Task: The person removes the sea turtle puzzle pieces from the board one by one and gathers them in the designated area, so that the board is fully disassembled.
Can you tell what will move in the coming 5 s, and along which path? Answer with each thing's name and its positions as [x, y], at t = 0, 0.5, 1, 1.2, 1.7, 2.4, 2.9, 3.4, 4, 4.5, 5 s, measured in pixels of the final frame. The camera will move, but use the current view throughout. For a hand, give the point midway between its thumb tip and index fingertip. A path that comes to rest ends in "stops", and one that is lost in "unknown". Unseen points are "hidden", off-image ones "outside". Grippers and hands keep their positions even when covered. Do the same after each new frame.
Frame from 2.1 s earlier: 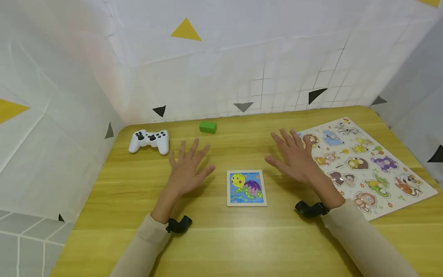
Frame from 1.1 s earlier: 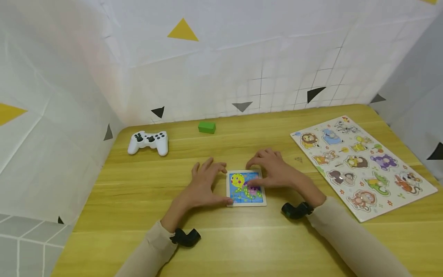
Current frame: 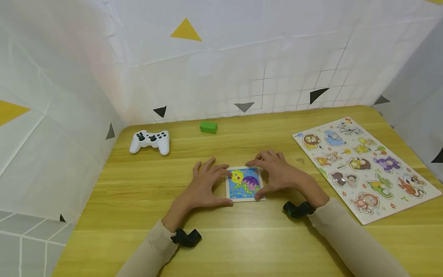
square wooden sea turtle puzzle board: [245, 184] [244, 178] [244, 175] stops
yellow and blue corner puzzle piece: [235, 175] [234, 170] [233, 167] stops
yellow and blue edge puzzle piece: [244, 174] [243, 169] [242, 166] stops
right hand: [254, 182] [254, 177] [253, 174] [253, 173] [253, 173] [254, 176] [254, 177] [250, 169] [238, 165] stops

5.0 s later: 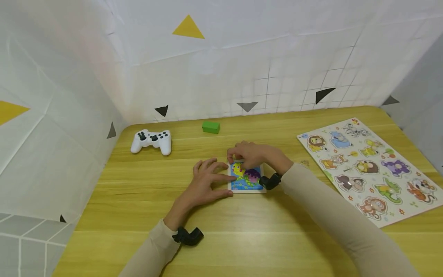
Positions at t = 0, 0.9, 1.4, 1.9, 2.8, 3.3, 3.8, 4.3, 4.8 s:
yellow and blue corner puzzle piece: [236, 167] [237, 166] [236, 165] [244, 149] [246, 147] [242, 141] [238, 138] stops
right hand: [241, 166] [239, 164] [238, 163] [248, 145] [250, 146] [246, 139] [242, 136] [244, 135] [249, 150]

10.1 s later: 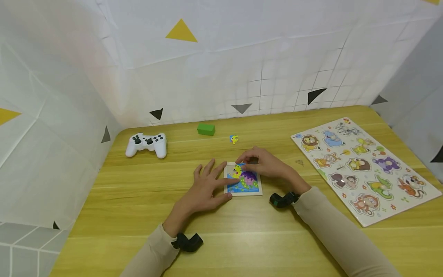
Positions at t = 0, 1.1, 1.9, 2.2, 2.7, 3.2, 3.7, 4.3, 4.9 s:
yellow and blue edge puzzle piece: [239, 168] [240, 169] [240, 168] [240, 168] [240, 168] [240, 169] [240, 168] [240, 165] [243, 157]
right hand: [244, 166] [245, 168] [245, 168] [245, 168] [245, 168] [245, 168] [245, 168] [245, 163] [248, 155]

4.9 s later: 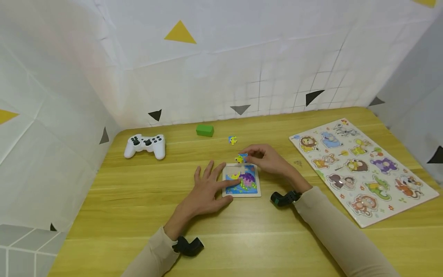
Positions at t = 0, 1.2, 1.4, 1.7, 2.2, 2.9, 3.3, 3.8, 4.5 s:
yellow and blue edge puzzle piece: [242, 158] [246, 141] [245, 140] stops
right hand: [247, 156] [252, 140] [252, 139] [252, 139] [252, 136] [250, 137] [250, 138] [252, 134] [250, 169]

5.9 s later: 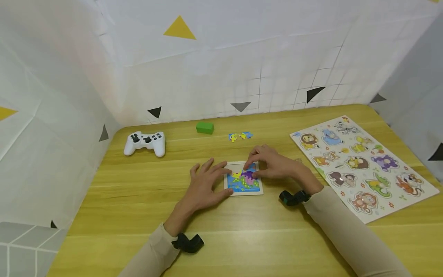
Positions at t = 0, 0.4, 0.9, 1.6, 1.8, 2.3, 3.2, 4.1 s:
blue and purple corner puzzle piece: [252, 168] [251, 168] [251, 167] [251, 167] [251, 167] [252, 166] [255, 161] [263, 144]
right hand: [253, 174] [254, 174] [254, 174] [254, 170] [254, 170] [254, 169] [259, 161] [267, 144]

